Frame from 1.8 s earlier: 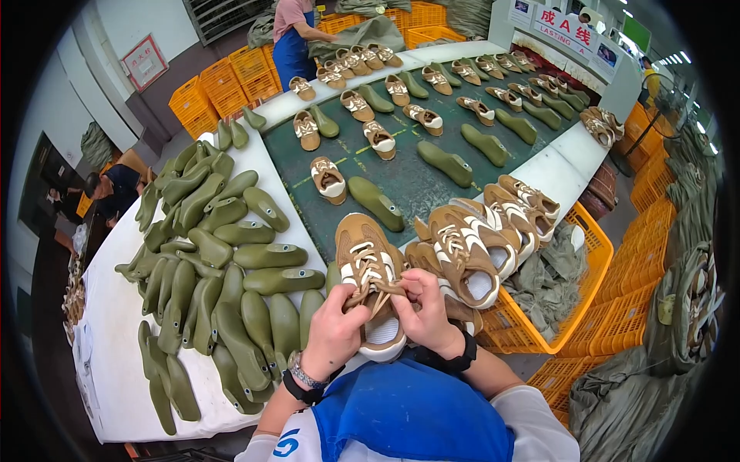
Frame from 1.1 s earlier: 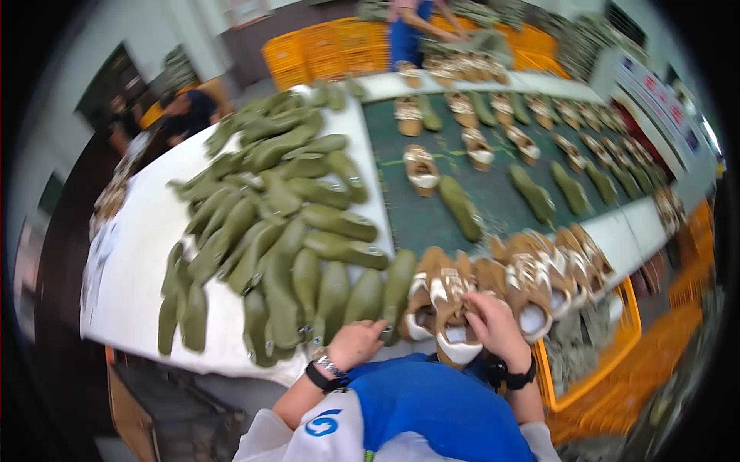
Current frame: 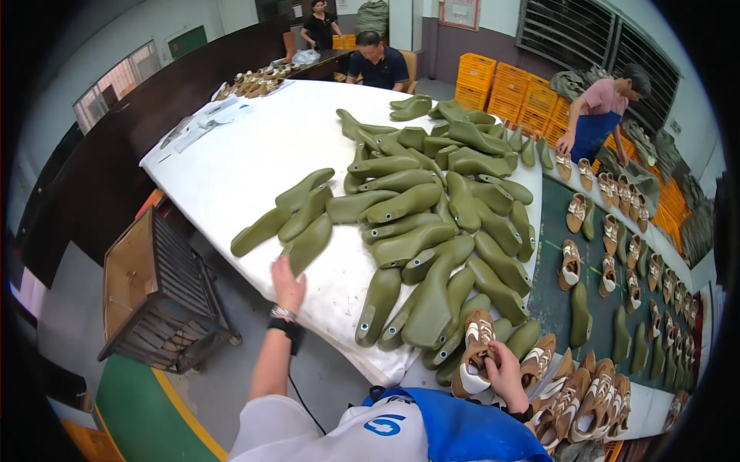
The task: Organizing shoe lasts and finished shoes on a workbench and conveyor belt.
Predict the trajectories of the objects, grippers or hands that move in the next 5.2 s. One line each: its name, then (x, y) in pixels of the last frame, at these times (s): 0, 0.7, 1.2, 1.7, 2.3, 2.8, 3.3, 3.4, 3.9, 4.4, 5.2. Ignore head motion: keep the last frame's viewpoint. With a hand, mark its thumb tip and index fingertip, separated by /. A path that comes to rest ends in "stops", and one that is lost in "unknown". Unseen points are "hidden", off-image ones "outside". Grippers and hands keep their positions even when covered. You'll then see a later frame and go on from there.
brown and white sneaker: (475, 352) (477, 336) (480, 333) (479, 331) (475, 332) (472, 327) (473, 324) (473, 323) (472, 322) (471, 324) (468, 326)
green shoe last: (308, 245) (355, 289) (356, 287) (356, 287) (356, 287) (356, 287) (356, 287) (356, 287) (356, 287) (356, 287) hidden
green shoe last: (304, 214) (304, 214) (313, 208) (286, 270) (332, 271) stops
green shoe last: (260, 231) (260, 231) (260, 231) (260, 231) (260, 231) (276, 242) (308, 258) stops
green shoe last: (304, 188) (304, 188) (304, 188) (304, 188) (304, 188) (304, 188) (304, 188) (305, 188) (318, 187) (330, 200) (383, 282)
left hand: (302, 275)/(288, 256) (350, 314)/(335, 309) (310, 236)/(292, 220) (267, 267)/(262, 250) (288, 259)/(277, 245) (266, 248)/(251, 228) (294, 236)/(282, 235) (294, 222)/(284, 214) (309, 224)/(294, 189) (304, 205)/(314, 209) (367, 293)/(359, 274)
right hand: (487, 361)/(491, 345) (489, 351)/(493, 335) (489, 350)/(492, 334) (489, 348)/(491, 332) (486, 348)/(486, 331) (484, 343)/(483, 326) (481, 341)/(480, 325) (480, 341)/(480, 326) (474, 341)/(474, 327) (473, 335)/(473, 321) (468, 334)/(466, 319)

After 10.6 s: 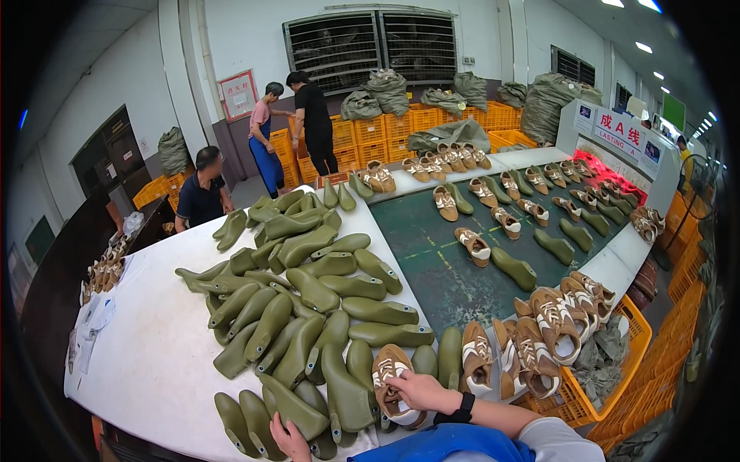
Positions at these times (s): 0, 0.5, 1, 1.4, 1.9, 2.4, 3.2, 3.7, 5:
left hand: (289, 421)/(278, 414) (288, 423)/(275, 415) (290, 418)/(279, 412) (163, 344)/(135, 325) (85, 297)/(72, 281) (86, 315)/(71, 293) (385, 429)/(392, 410) (385, 413)/(388, 394) (198, 337)/(189, 312)

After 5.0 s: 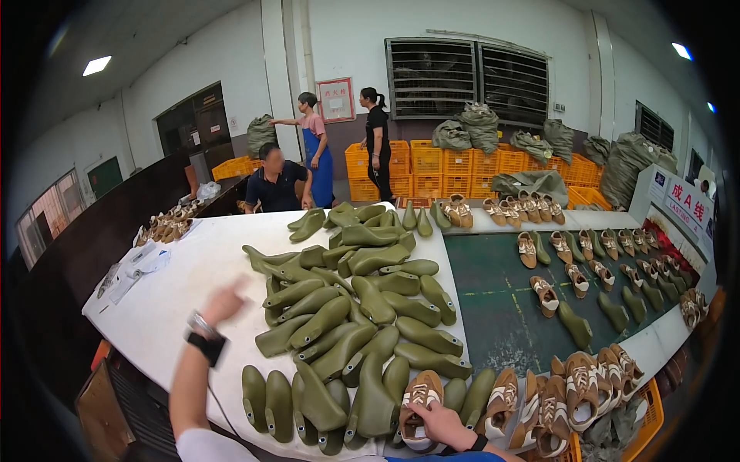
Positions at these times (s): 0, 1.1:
brown and white sneaker: (421, 409) outside
left hand: (243, 312)/(242, 288) outside
right hand: (423, 424)/(408, 407) outside

